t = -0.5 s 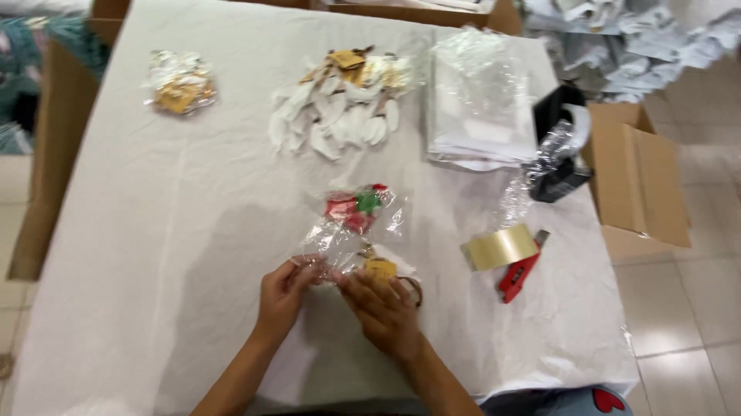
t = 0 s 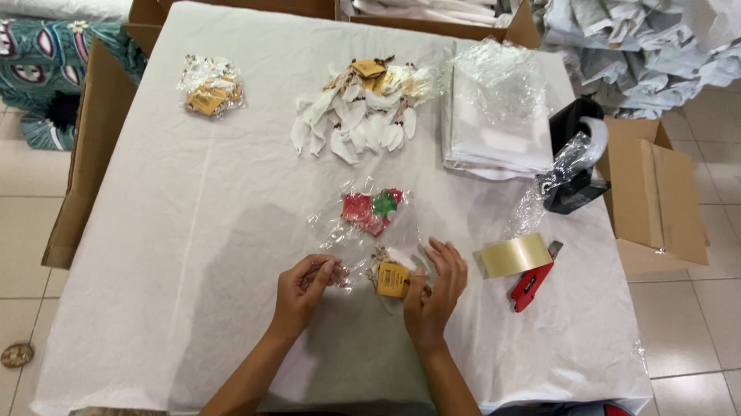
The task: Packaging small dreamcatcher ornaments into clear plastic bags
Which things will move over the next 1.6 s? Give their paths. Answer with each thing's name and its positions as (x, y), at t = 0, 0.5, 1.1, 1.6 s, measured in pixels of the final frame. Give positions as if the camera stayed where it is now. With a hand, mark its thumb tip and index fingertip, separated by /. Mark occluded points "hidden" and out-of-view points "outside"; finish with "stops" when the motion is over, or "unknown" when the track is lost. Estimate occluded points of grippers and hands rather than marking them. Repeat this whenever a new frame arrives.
small clear plastic bag: (333, 257) (341, 256) (321, 242) (331, 245)
loose clear plastic wrapper: hidden hidden (463, 217) (471, 200)
left hand: (330, 266)/(341, 262) (325, 267)/(335, 268) (313, 258)/(324, 257) (322, 257)/(329, 255)
right hand: (422, 269)/(427, 251) (417, 231)/(406, 209) (405, 244)/(397, 222) (424, 234)/(420, 218)

